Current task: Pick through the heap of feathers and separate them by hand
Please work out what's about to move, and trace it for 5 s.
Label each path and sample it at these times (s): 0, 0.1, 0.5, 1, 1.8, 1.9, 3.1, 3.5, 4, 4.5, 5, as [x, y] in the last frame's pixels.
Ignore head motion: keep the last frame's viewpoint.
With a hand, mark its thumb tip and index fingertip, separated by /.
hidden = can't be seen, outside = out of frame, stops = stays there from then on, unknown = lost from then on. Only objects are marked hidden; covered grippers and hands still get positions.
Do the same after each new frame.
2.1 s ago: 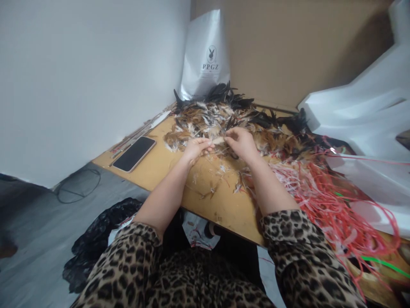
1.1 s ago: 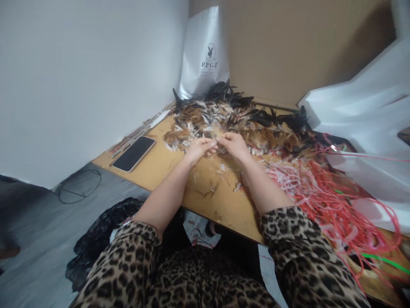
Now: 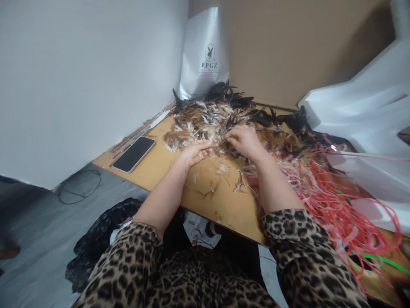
small bunch of tan feathers: [211, 138] [211, 138] [208, 133] [212, 133] [213, 135] [213, 135] [207, 132] [207, 132] [205, 128] [209, 130] [210, 132]
right hand: [229, 139]/[226, 139] [228, 139]/[225, 138] [227, 132]/[226, 132] [215, 137]/[217, 139] [218, 138]/[219, 142] [218, 139]/[220, 143] [225, 135]/[224, 135] [219, 140]/[215, 139] [220, 138]/[218, 137] [214, 141]/[217, 144] [214, 138]/[215, 139]

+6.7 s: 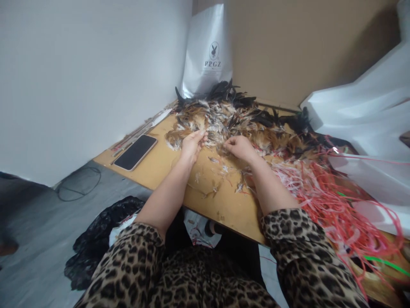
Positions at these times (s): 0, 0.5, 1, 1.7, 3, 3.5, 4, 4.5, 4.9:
small bunch of tan feathers: [201, 125] [202, 122] [190, 119] [190, 118] [213, 131] [216, 134] [217, 133] [220, 135] [221, 135]
clump of brown and white feathers: hidden [222, 115] [207, 117] [217, 150] [222, 164] stops
dark grey-brown feather: hidden hidden hidden hidden [221, 143] [225, 136] [225, 135] [226, 137] hidden
left hand: [205, 132]/[205, 132] [206, 131]/[206, 131] [196, 127]/[196, 127] [194, 128]/[194, 127] [215, 139]/[215, 139] [219, 144]/[221, 143] [219, 143]/[219, 143] [221, 144]/[222, 144] [221, 146]/[223, 146]
right hand: [225, 147]/[224, 149] [220, 130]/[226, 117] [204, 126]/[210, 109] [224, 150]/[217, 142] [224, 142]/[227, 146] [224, 140]/[226, 143] [223, 140]/[224, 143] [221, 142]/[226, 143] [221, 143]/[227, 143]

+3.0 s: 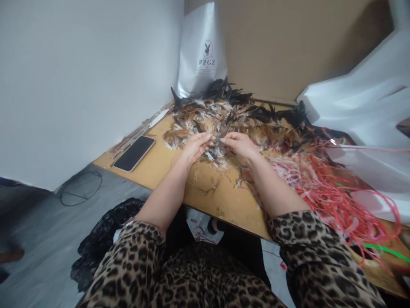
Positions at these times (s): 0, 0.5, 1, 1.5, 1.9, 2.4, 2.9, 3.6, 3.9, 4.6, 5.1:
small bunch of tan feathers: [209, 128] [212, 132] [213, 131] [216, 132] [218, 132] [220, 132] [220, 133] [221, 133] [221, 134] [211, 128] [212, 128]
dark grey-brown feather: [218, 140] [221, 133] [221, 131] [222, 134] hidden hidden hidden hidden hidden hidden hidden
left hand: [211, 136]/[211, 136] [216, 141]/[217, 140] [216, 140]/[216, 140] [218, 141]/[219, 141] [218, 143]/[219, 142] [219, 144]/[219, 144] [220, 145]/[221, 146] [221, 147]/[222, 148] [220, 145]/[222, 146] [215, 138]/[216, 138] [216, 137]/[218, 138]
right hand: [220, 139]/[224, 142] [220, 137]/[223, 139] [219, 136]/[220, 140] [217, 139]/[222, 140] [218, 139]/[223, 140] [219, 138]/[224, 143] [218, 139]/[224, 144] [218, 140]/[224, 145] [218, 139]/[225, 144] [219, 138]/[220, 139] [213, 140]/[214, 146]

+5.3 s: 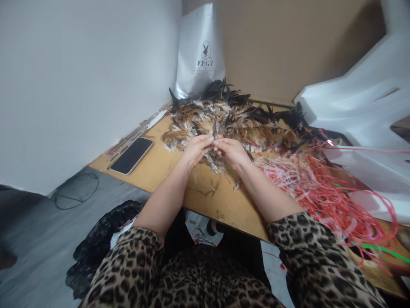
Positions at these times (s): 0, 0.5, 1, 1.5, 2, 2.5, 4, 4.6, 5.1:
left hand: [215, 139]/[217, 140] [213, 136]/[213, 137] [211, 135]/[212, 136] [207, 133]/[208, 134] [208, 133]/[208, 134] [215, 139]/[215, 140] [219, 142]/[218, 145] [217, 141]/[216, 143] [219, 145]/[219, 146]
right hand: [213, 141]/[215, 147] [211, 145]/[210, 150] [214, 152]/[214, 155] [215, 167]/[216, 167] [225, 141]/[227, 142] [220, 140]/[221, 142] [218, 141]/[224, 144] stops

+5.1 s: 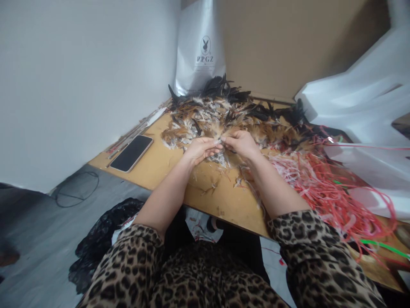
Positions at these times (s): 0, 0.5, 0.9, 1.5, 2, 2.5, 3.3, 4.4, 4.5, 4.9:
small bunch of tan feathers: [217, 132] [214, 131] [217, 131] [218, 131] [205, 124] [207, 124] [216, 131] [209, 124] [208, 124] [206, 122]
left hand: [219, 143]/[220, 144] [217, 139]/[217, 141] [219, 142]/[220, 143] [221, 144]/[221, 146] [209, 132]/[210, 133] [210, 132]/[209, 134] [219, 141]/[219, 141] [212, 134]/[211, 135] [210, 133]/[209, 134] [209, 131]/[208, 132]
right hand: [220, 138]/[225, 143] [221, 136]/[225, 140] [219, 138]/[223, 142] [218, 138]/[224, 143] [225, 142]/[226, 144] [229, 160]/[230, 160] [225, 132]/[225, 135] [228, 134]/[227, 136] [226, 138]/[225, 139] [218, 149]/[217, 148]

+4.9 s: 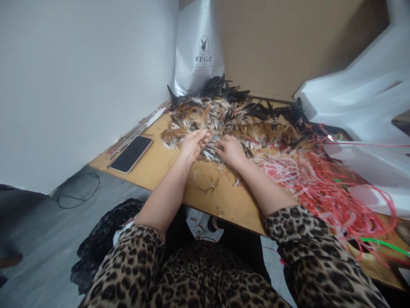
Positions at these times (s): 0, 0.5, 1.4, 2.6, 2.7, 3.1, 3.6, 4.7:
small bunch of tan feathers: [204, 122] [209, 124] [205, 123] [217, 129] [217, 129] [219, 129] [208, 125] [214, 130]
left hand: [208, 131]/[207, 132] [213, 133]/[212, 135] [204, 133]/[206, 129] [219, 140]/[219, 141] [219, 140]/[219, 141] [222, 142]/[221, 145] [212, 133]/[211, 136] [217, 141]/[218, 141]
right hand: [217, 149]/[216, 148] [230, 144]/[229, 147] [221, 139]/[221, 135] [218, 139]/[223, 140] [219, 139]/[223, 139] [221, 136]/[225, 139] [220, 156]/[217, 156] [222, 134]/[226, 137]

